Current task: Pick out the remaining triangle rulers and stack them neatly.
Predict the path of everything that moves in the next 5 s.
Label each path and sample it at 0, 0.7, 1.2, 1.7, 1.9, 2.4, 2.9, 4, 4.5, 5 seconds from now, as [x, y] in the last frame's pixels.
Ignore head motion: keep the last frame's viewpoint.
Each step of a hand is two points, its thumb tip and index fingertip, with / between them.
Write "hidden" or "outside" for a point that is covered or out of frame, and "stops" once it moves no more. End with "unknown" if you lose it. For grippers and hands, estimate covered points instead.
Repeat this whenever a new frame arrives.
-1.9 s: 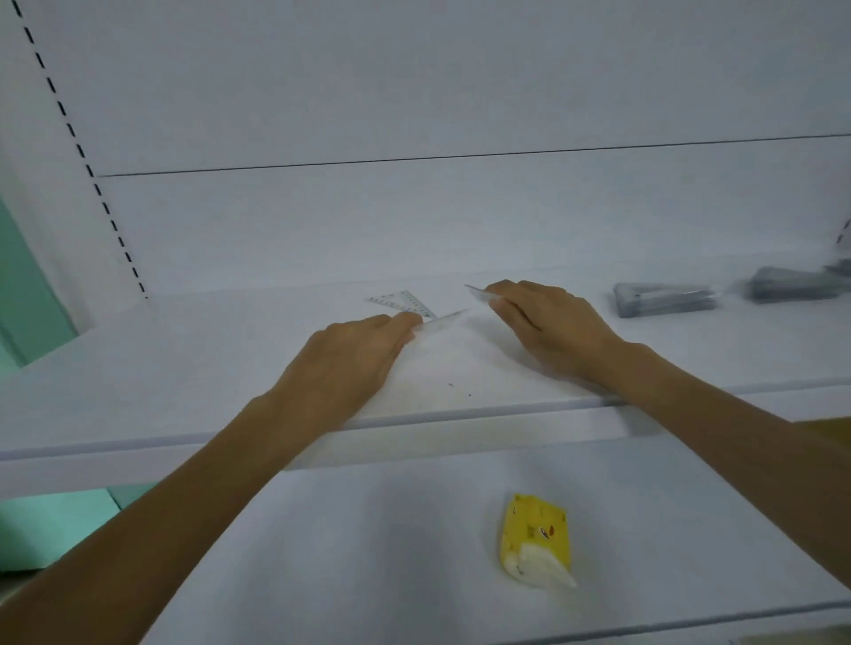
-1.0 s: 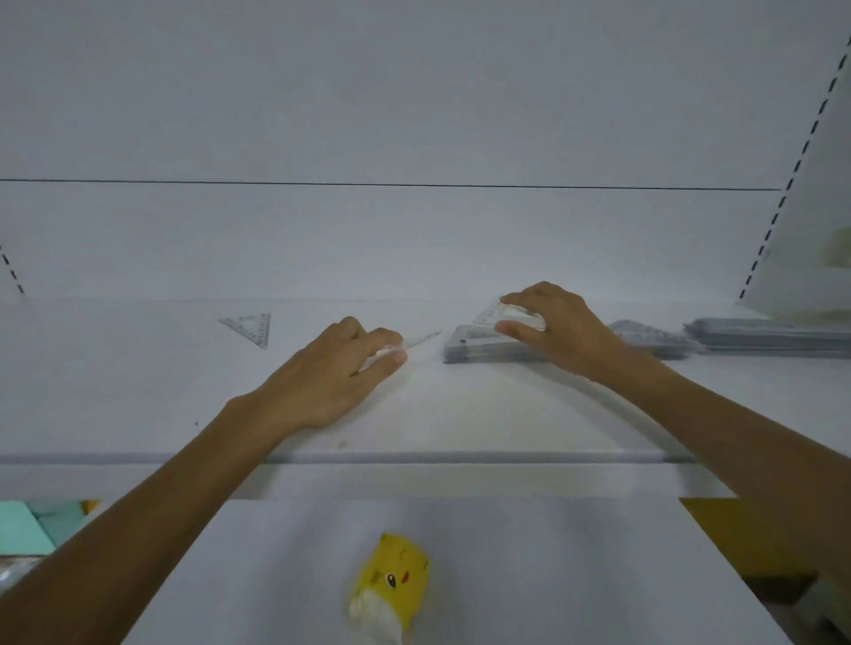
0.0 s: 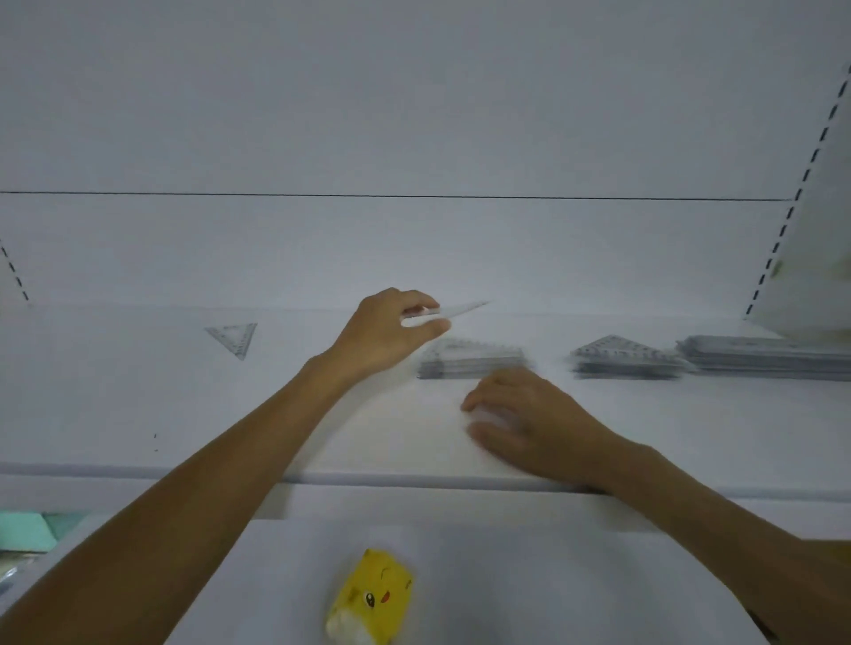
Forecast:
clear triangle ruler: [439, 313] [474, 343] hidden hidden hidden hidden hidden hidden hidden hidden
clear triangle ruler: [235, 338] [235, 338] [235, 338] [235, 338] [235, 338] [199, 344] [142, 402] [463, 321] [453, 337] [457, 348]
left hand: [447, 321]/[443, 309] [484, 350]/[477, 335] [482, 340]/[476, 309] [287, 334]/[294, 313] [146, 354]/[156, 347] [94, 382]/[109, 376] [52, 408]/[80, 400] [379, 376]/[387, 372] [419, 402]/[422, 400] [421, 407]/[422, 398]
right hand: [466, 424]/[458, 405] [475, 408]/[465, 403] [478, 406]/[466, 403] [366, 315]/[356, 302] [258, 327]/[265, 315] [198, 343]/[211, 347] [116, 422]/[137, 407] [481, 332]/[474, 319] [466, 339]/[458, 328] [470, 361]/[461, 328]

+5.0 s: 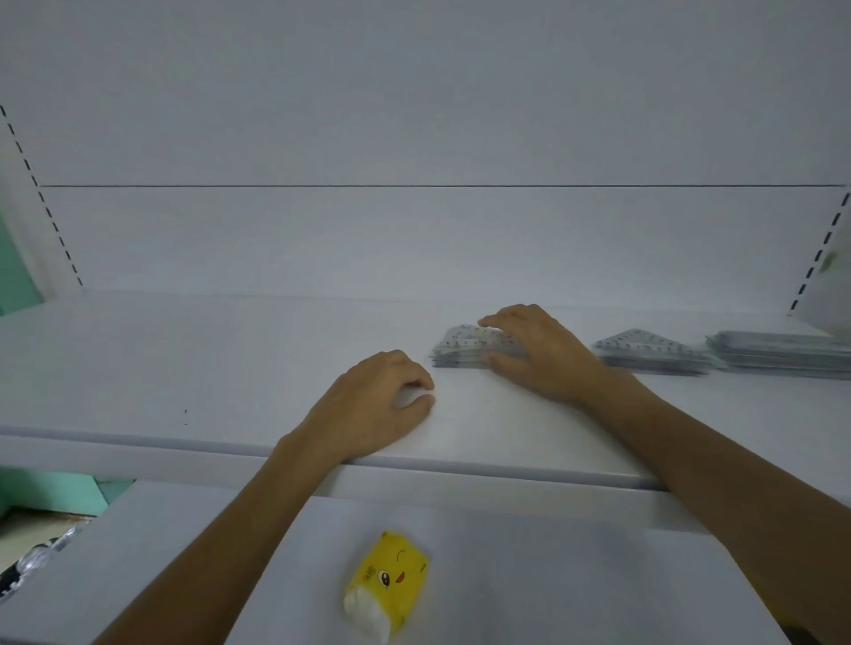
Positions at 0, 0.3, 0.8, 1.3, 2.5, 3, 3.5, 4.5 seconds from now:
left hand: [433, 393]/[434, 386] [430, 393]/[435, 388] [474, 363]/[440, 304] [464, 355]/[457, 317] [447, 353]/[420, 349] [449, 361]/[407, 349] [443, 360]/[402, 345] [435, 353]/[409, 350]
right hand: [485, 350]/[477, 318] [485, 361]/[493, 305] [495, 355]/[502, 312] [499, 352]/[493, 317] [506, 363]/[499, 333] [530, 364]/[514, 343] [519, 365]/[504, 344] [461, 363]/[426, 333]

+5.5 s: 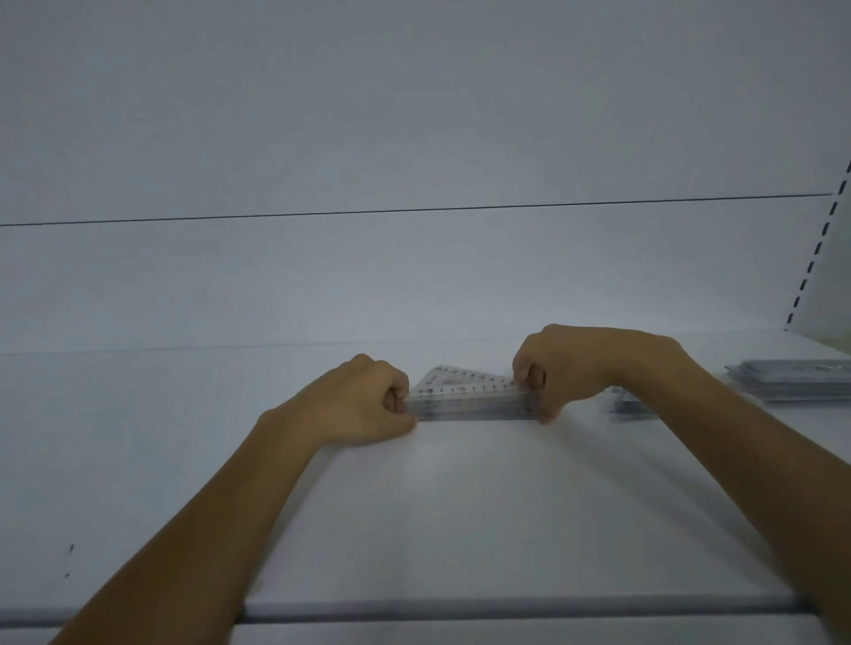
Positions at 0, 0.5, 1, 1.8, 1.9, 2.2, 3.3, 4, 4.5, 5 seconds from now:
left hand: [412, 415]/[390, 417] [409, 414]/[392, 417] [426, 413]/[389, 412] [429, 408]/[395, 412] [429, 407]/[395, 412] [431, 408]/[393, 412] [430, 409]/[390, 411] [421, 407]/[397, 410] [430, 372]/[400, 351] [650, 408]/[627, 335]
right hand: [538, 425]/[516, 386] [535, 420]/[520, 394] [514, 427]/[493, 380] [463, 426]/[417, 379] [461, 424]/[417, 376] [461, 428]/[417, 374] [533, 427]/[529, 396] [466, 423]/[423, 377] [481, 403]/[442, 327] [688, 419]/[620, 330]

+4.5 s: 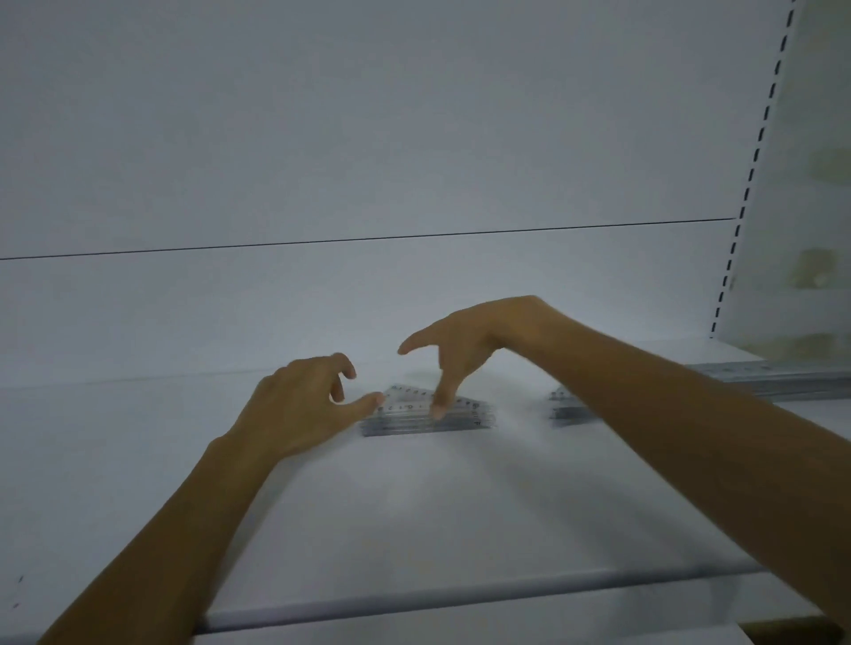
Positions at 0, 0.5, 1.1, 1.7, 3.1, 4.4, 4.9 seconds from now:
left hand: [382, 389]/[356, 372] [577, 412]/[558, 347] [583, 407]/[560, 374] [577, 401]/[563, 360] [550, 415]/[538, 375] stops
right hand: [430, 416]/[396, 348] [613, 421]/[557, 344] [620, 425]/[561, 355] [624, 415]/[546, 374] [653, 414]/[620, 393] [607, 420]/[539, 377] [649, 417]/[599, 378]

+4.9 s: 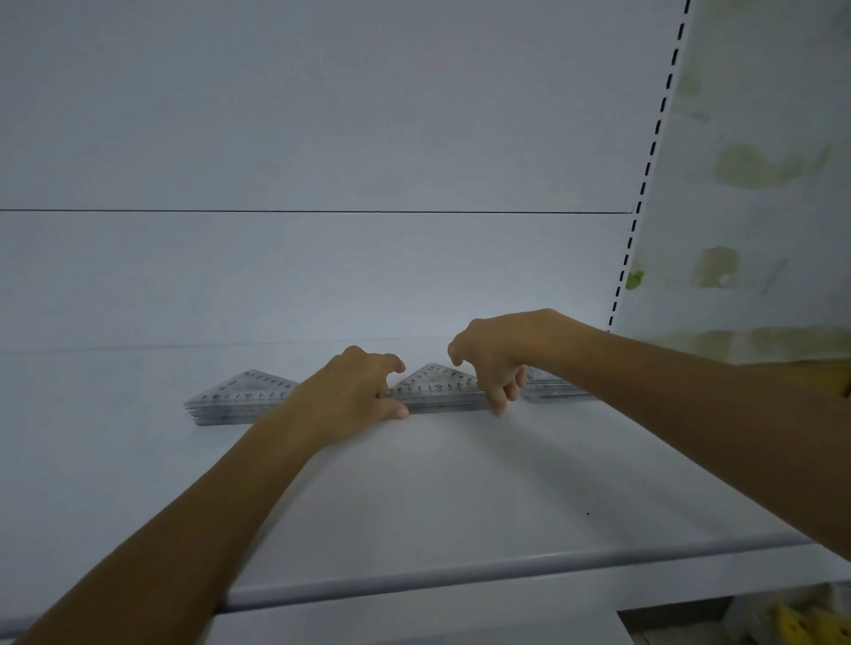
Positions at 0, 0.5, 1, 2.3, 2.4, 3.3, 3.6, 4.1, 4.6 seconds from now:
left hand: [410, 405]/[407, 360] [403, 390]/[408, 361] [407, 387]/[394, 391] [398, 401]/[399, 367] [397, 399]/[401, 365] [382, 398]/[399, 368] [393, 403]/[397, 362] [396, 398]/[396, 367] [422, 392]/[404, 349]
right hand: [501, 412]/[471, 369] [513, 398]/[501, 385] [500, 399]/[500, 391] [441, 409]/[403, 373] [441, 410]/[403, 372] [497, 403]/[479, 380] [459, 417]/[406, 356] [452, 413]/[411, 371] [440, 391]/[413, 323]

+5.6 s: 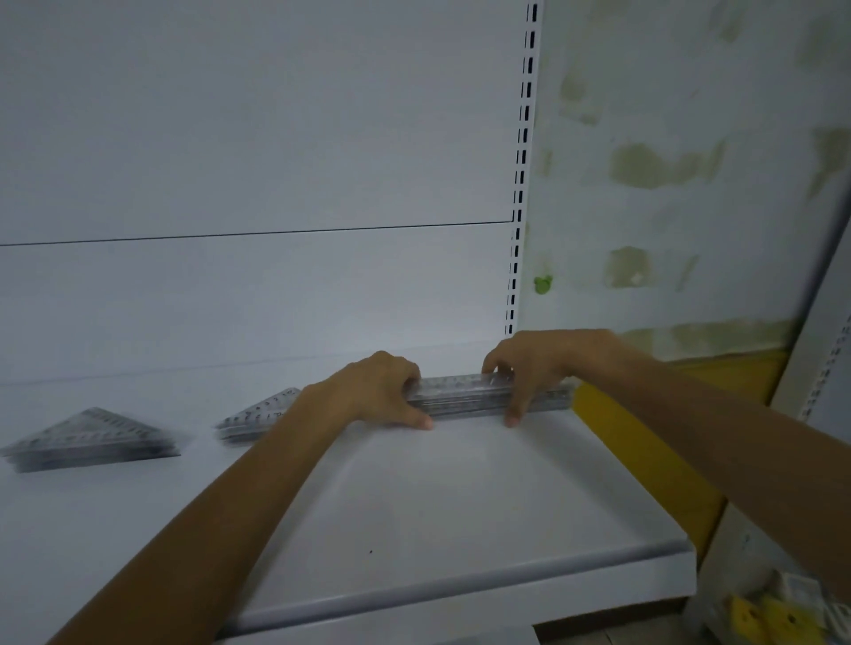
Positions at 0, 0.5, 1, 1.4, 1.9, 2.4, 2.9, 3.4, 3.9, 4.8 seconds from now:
left hand: [434, 421]/[414, 394] [433, 417]/[407, 394] [431, 419]/[398, 396] [427, 415]/[390, 401] [434, 411]/[416, 371] [414, 415]/[404, 385] [391, 305]/[372, 322] [405, 367]/[380, 356] [408, 381]/[371, 374] [419, 388]/[384, 382]
right hand: [502, 424]/[481, 373] [511, 416]/[505, 385] [510, 418]/[500, 387] [509, 411]/[507, 388] [515, 416]/[491, 379] [523, 410]/[523, 388] [550, 327]/[544, 319] [554, 326]/[546, 348] [560, 362]/[545, 371] [556, 381]/[548, 398]

